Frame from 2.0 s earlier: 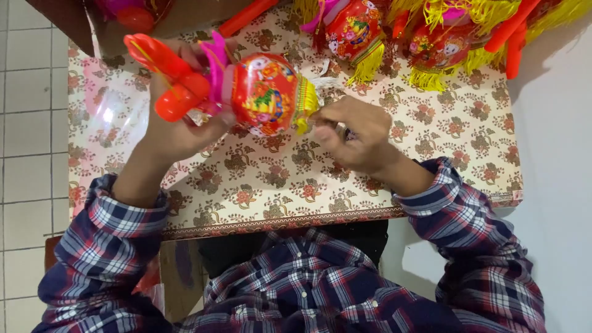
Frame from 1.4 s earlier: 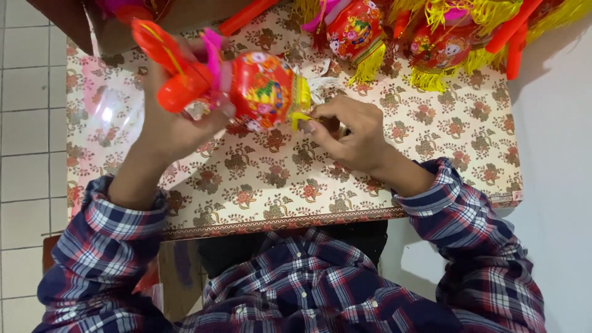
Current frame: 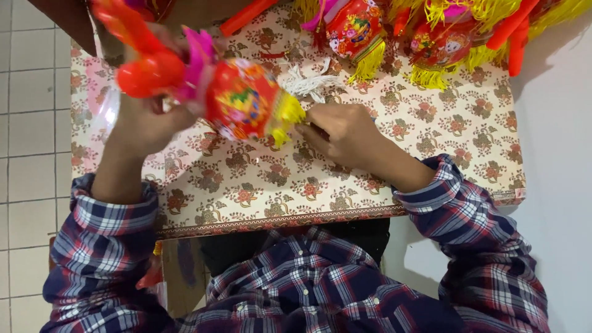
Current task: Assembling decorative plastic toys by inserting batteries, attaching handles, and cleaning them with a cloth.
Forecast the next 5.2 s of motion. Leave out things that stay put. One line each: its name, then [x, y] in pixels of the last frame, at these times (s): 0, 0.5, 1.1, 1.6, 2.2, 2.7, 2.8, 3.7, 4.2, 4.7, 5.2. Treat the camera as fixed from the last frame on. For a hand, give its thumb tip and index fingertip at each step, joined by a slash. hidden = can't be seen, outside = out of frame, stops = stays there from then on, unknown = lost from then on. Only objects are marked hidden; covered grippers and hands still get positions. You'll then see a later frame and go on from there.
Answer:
red toy lantern with pink roof, yellow fringe and handle: [236, 97] [254, 114] [226, 95] [210, 84] [219, 97] [249, 108] [245, 106] [243, 106] [226, 98] [253, 113] [244, 110]
left hand: [205, 107]/[183, 57] [220, 119]/[198, 48] [191, 96]/[173, 50] [169, 90]/[144, 38] [185, 100]/[166, 55] [224, 108]/[200, 60] [215, 108]/[190, 59] [207, 106]/[190, 58] [183, 97]/[175, 63] [218, 111]/[204, 64] [210, 108]/[197, 68]
right hand: [298, 131]/[315, 133] [292, 137]/[300, 128] [297, 133]/[305, 136] [298, 130]/[301, 130] [290, 142]/[296, 139] [298, 129]/[304, 121] [304, 123]/[306, 121] [299, 130]/[301, 105] [297, 131]/[302, 134] [298, 138]/[313, 143] [329, 141]/[318, 149]

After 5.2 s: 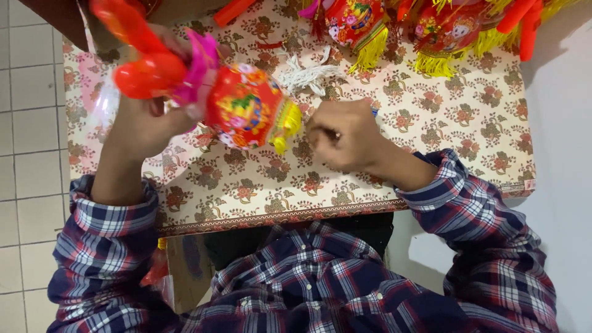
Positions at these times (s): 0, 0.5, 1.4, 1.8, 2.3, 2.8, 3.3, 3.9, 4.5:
red toy lantern with pink roof, yellow fringe and handle: [239, 105] [280, 117] [325, 61] outside outside outside outside outside outside
left hand: [203, 104]/[188, 62] [254, 124]/[236, 76] [283, 102]/[279, 62] outside outside outside outside outside outside
right hand: [329, 135]/[318, 144] [298, 150]/[302, 89] [328, 105]/[374, 51] [479, 6]/outside outside outside outside outside outside

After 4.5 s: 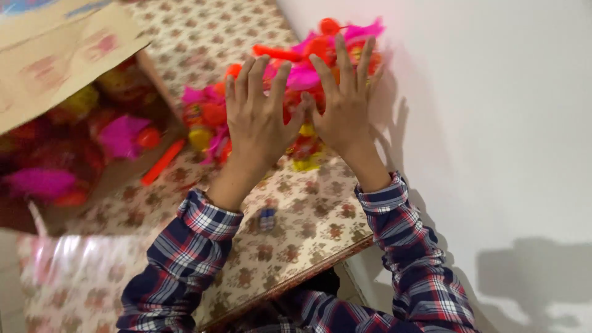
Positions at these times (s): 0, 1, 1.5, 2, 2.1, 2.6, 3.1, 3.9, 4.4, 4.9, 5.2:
small red toy lantern with pink roof and red tassels: [118, 132] [118, 132] [118, 132] [118, 132] [118, 132] [107, 178] [138, 205] [150, 201] [165, 190] [182, 177] [181, 183]
red toy lantern with pink roof and rabbit picture: [44, 174] [44, 174] [44, 174] [44, 174] [54, 158] [75, 178] [83, 218] [91, 222] [75, 219] stops
large red and gold toy lantern: hidden hidden hidden hidden hidden [106, 115] [122, 153] hidden hidden hidden hidden
orange-red tube handle: [163, 162] [163, 162] [163, 162] [163, 162] [163, 162] [163, 162] [163, 162] [163, 162] [163, 162] [214, 246] [217, 244]
left hand: [298, 98]/[284, 66] [79, 176]/outside [46, 187]/outside [43, 143]/outside [42, 147]/outside [19, 163]/[33, 159] [21, 215]/[31, 192] [77, 224]/[74, 219] [113, 241]/[116, 207] [204, 240]/[188, 216] [216, 248]/[202, 246]
right hand: [302, 88]/[312, 55] [108, 145]/[81, 111] [73, 134]/[71, 102] [80, 91]/[97, 64] [82, 92]/[101, 66] [100, 115]/[120, 78] [119, 141]/[123, 111] [147, 210]/[146, 178] [187, 184]/[187, 184] [200, 181]/[204, 176] [197, 189]/[196, 186]

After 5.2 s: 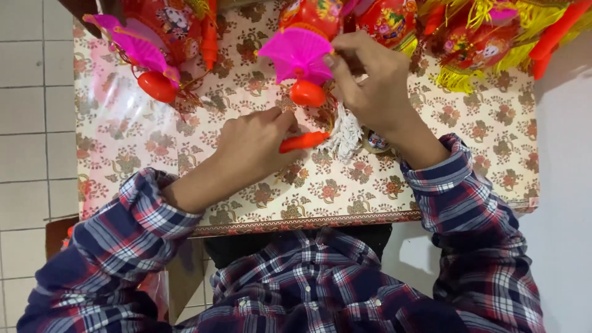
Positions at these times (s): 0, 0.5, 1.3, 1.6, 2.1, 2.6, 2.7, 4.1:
small red toy lantern with pink roof and red tassels: [303, 39] [304, 55] stops
orange-red tube handle: [294, 143] [302, 164] [343, 143] [348, 141] [343, 142] [342, 134] stops
left hand: [308, 147]/[289, 138] [313, 154]/[330, 138] [334, 135]/[331, 119] [333, 120]/[336, 120] [324, 127]/[314, 128] [329, 130]/[317, 115] [325, 123]/[315, 116] [331, 138]/[315, 113]
right hand: [329, 55]/[330, 49] [339, 63]/[335, 46] [350, 146]/[336, 125] [354, 139]/[343, 137] [331, 154]/[340, 127] [352, 136]/[343, 117] [347, 140]/[341, 116] [348, 135]/[342, 111]

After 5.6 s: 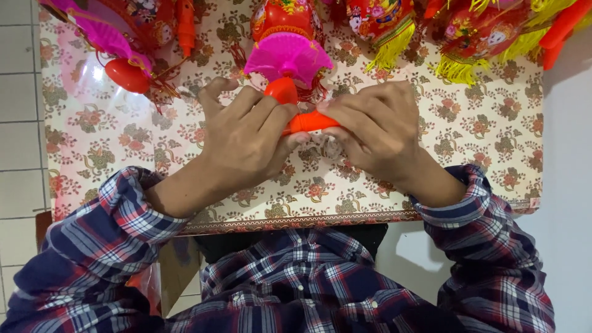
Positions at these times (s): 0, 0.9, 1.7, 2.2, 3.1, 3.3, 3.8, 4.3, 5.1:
orange-red tube handle: [329, 119] [309, 156] [309, 166] [310, 148] [311, 151] [310, 150] [309, 149] [315, 152] [314, 148]
blue and white AA battery: hidden hidden [371, 124] [382, 118] [349, 149] [347, 149] [341, 149] hidden hidden
blue and white AA battery: hidden hidden [378, 128] [388, 123] [375, 152] [376, 152] [374, 151] [354, 152] [332, 147]
left hand: [309, 133]/[294, 111] [326, 163]/[323, 129] [323, 186]/[322, 160] [324, 164]/[325, 144] [327, 164]/[328, 140] [327, 163]/[330, 139] [327, 165]/[329, 139] [328, 165]/[332, 141] [321, 161]/[325, 140]
right hand: [323, 126]/[322, 104] [318, 159]/[326, 145] [375, 127]/[376, 111] [385, 128]/[391, 107] [352, 157]/[361, 130] [351, 157]/[361, 126] [349, 161]/[367, 141] [351, 169]/[390, 146] [330, 154]/[324, 127]

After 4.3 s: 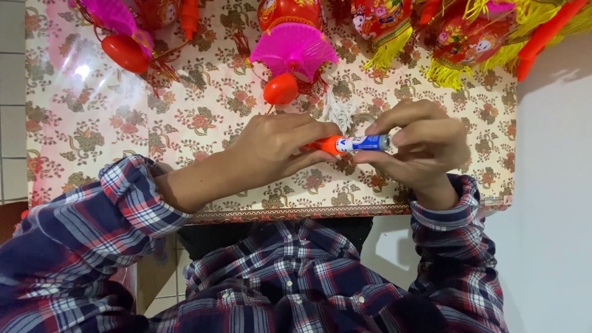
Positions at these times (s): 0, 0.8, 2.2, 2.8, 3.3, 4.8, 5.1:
orange-red tube handle: [320, 144] [320, 140] [345, 125] [327, 120] [326, 118] [326, 119] [327, 111]
blue and white AA battery: [363, 143] [338, 140] [318, 119] hidden hidden hidden hidden
left hand: [333, 157]/[337, 134] [327, 153]/[331, 132] [311, 139]/[312, 101] [309, 134]/[306, 109] [307, 126]/[303, 105] [305, 125]/[310, 107] [301, 117]/[305, 99]
right hand: [357, 161]/[398, 138] [336, 147]/[330, 120] [331, 133]/[334, 109] [319, 129]/[325, 114] [317, 116]/[310, 99] [328, 113]/[320, 101] [316, 119]/[319, 99]

